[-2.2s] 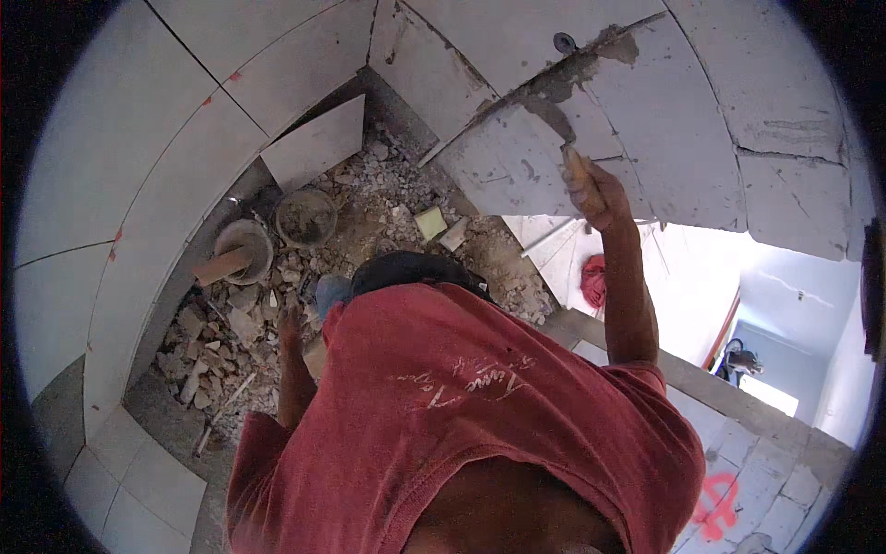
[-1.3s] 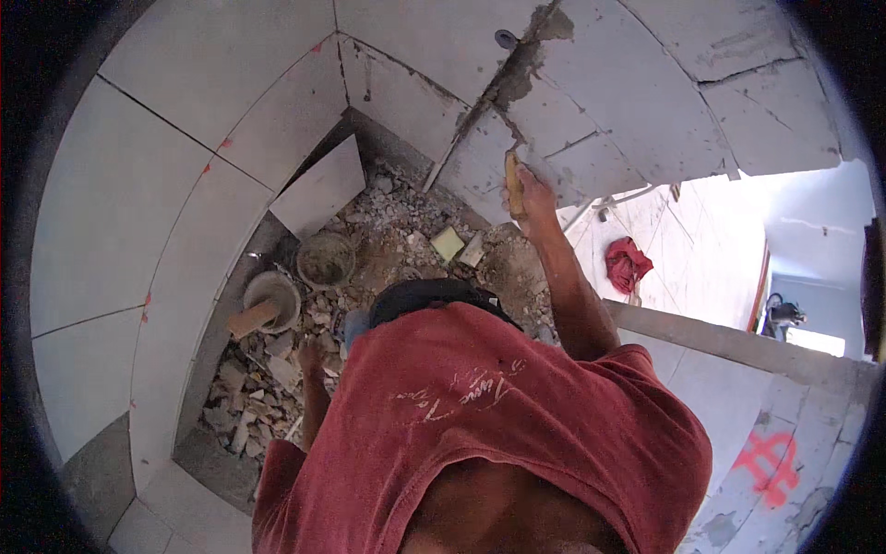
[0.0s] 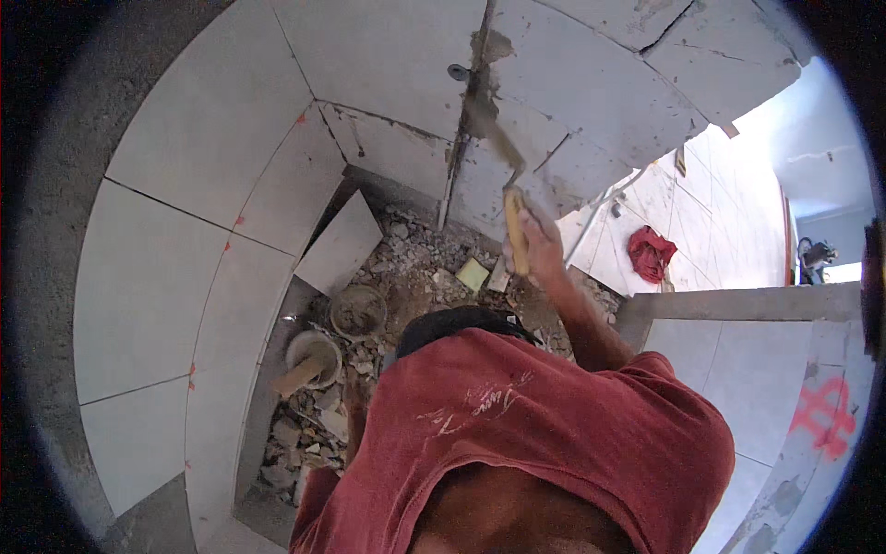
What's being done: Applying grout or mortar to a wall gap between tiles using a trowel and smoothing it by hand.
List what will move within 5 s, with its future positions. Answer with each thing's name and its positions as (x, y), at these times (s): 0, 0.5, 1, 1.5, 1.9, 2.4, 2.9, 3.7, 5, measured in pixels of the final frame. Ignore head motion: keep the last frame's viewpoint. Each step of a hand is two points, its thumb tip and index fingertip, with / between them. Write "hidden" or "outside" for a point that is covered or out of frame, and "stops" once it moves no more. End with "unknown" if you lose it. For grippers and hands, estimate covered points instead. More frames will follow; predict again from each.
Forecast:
wooden-handled trowel: (511, 169) (541, 157) (549, 157) (556, 128) (484, 167) (402, 303) (380, 319) (370, 297) (580, 64)
left hand: (361, 379)/(356, 374) (351, 376)/(347, 367) (344, 358)/(345, 355) (341, 351)/(341, 347) (348, 365)/(348, 361) (363, 418)/(366, 413) (418, 501)/(422, 499) (376, 476)/(381, 474) unknown
right hand: (525, 213)/(514, 200) (565, 198)/(550, 194) (570, 198)/(563, 183) (574, 193)/(588, 163) (512, 223)/(520, 194) (429, 302)/(423, 283) (396, 313)/(396, 306) (391, 285)/(394, 286) (589, 114)/(601, 96)

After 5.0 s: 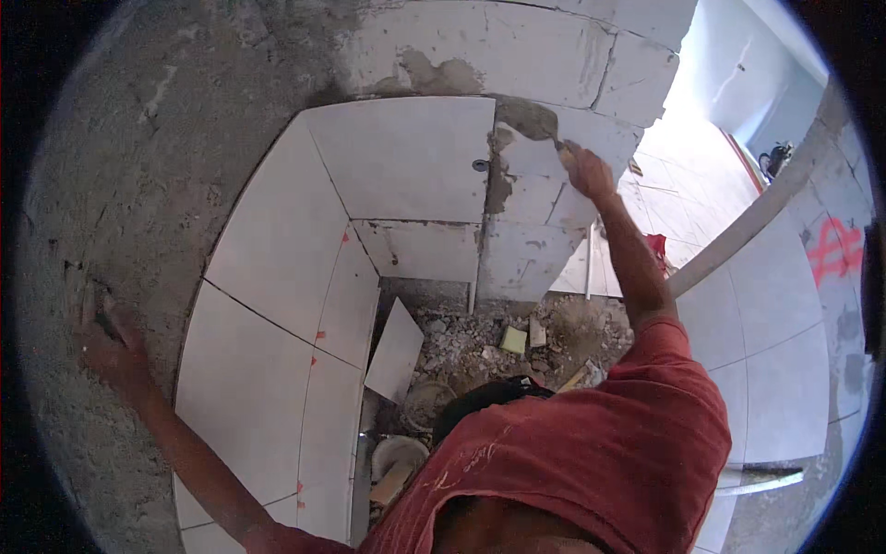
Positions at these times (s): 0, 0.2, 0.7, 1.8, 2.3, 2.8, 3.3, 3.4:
wooden-handled trowel: (545, 130) (578, 129) (546, 109) (557, 189) (545, 160) (539, 213) (552, 100) (545, 96)
left hand: (107, 296)/(89, 287) (106, 300)/(89, 290) (112, 290)/(92, 280) (102, 304)/(79, 305) (91, 322)/(70, 326) (90, 322)/(69, 332) (169, 208)/(147, 209) (169, 201)/(149, 205)
right hand: (566, 163)/(567, 147) (595, 157)/(598, 148) (574, 127)/(574, 112) (566, 221)/(572, 211) (557, 198)/(559, 185) (558, 243)/(561, 230) (582, 125)/(583, 108) (575, 115)/(575, 97)

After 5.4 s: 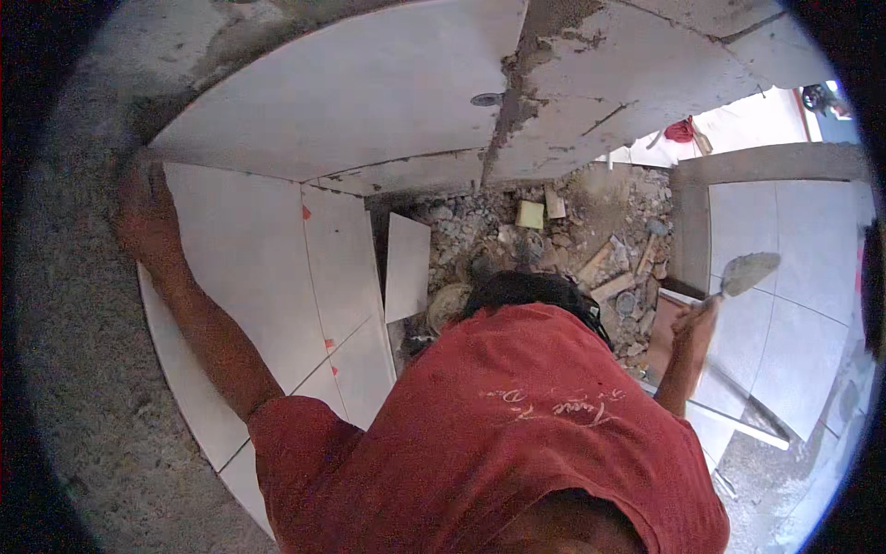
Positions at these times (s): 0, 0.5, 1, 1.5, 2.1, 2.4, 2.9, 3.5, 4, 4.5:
wooden-handled trowel: (737, 283) (556, 228) (509, 186) (532, 181) (565, 190) (543, 178) (584, 159) (566, 229) (588, 239) (635, 244)
left hand: (159, 169)/(139, 163) (226, 116)/(169, 110) (208, 133)/(131, 145) (198, 145)/(134, 143) (206, 138)/(134, 147) (216, 123)/(140, 141) (223, 124)/(184, 122) (440, 263)/(438, 263) (476, 225)/(470, 227) (460, 328)/(458, 330)
right hand: (710, 295)/(700, 300) (577, 255)/(584, 246) (538, 201)/(541, 193) (565, 205)/(561, 191) (590, 228)/(586, 213) (567, 221)/(567, 208) (612, 217)/(609, 190) (575, 256)/(573, 253) (600, 270)/(599, 253) (639, 266)/(638, 264)

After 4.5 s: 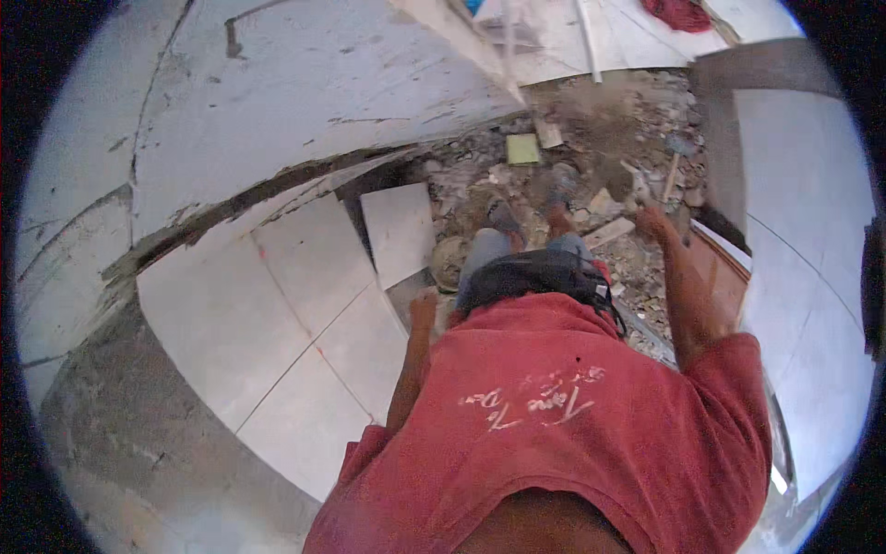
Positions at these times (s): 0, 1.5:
left hand: (433, 288)/(435, 289) outside

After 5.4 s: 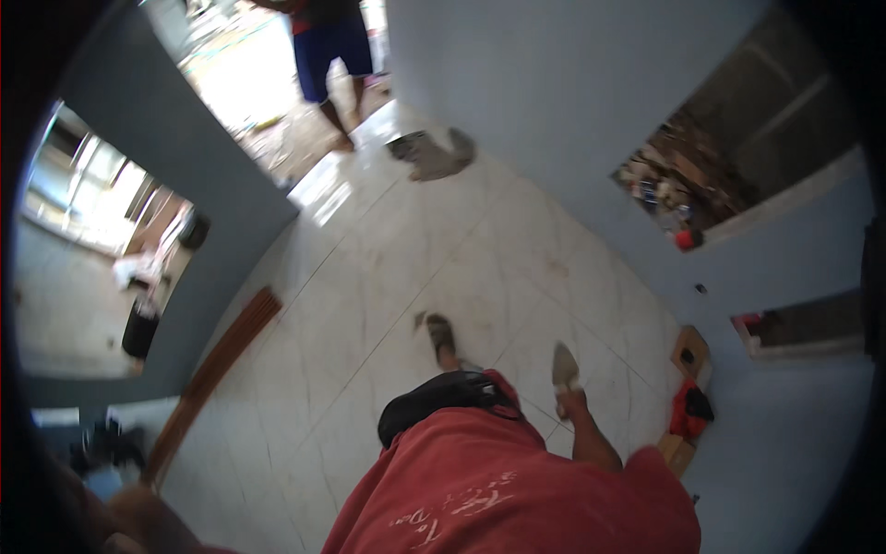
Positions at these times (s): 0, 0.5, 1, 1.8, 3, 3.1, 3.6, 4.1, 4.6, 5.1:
wooden-handled trowel: (565, 377) (478, 203) (367, 174) (267, 104) (317, 57) (314, 42) (334, 40) (353, 36) outside outside
right hand: (558, 404)/(559, 398) (474, 233)/(480, 230) (374, 196)/(381, 192) (273, 108)/(277, 112) (315, 60)/(317, 61) (311, 47)/(312, 49) (326, 43)/(328, 45) (342, 36)/(345, 40) outside outside

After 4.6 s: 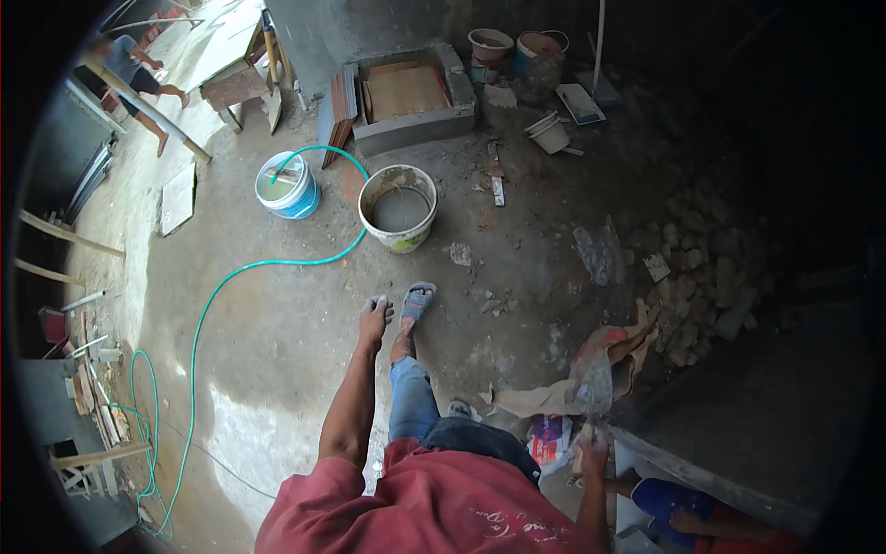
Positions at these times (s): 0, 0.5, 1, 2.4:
wooden-handled trowel: (591, 409) (561, 435) (551, 415) (546, 388)
left hand: (387, 298)/(391, 303) (408, 217)/(400, 225) (397, 205)/(401, 216) (386, 196)/(394, 185)
right hand: (581, 440)/(584, 433) (545, 456)/(551, 458) (533, 440)/(542, 443) (529, 402)/(532, 414)

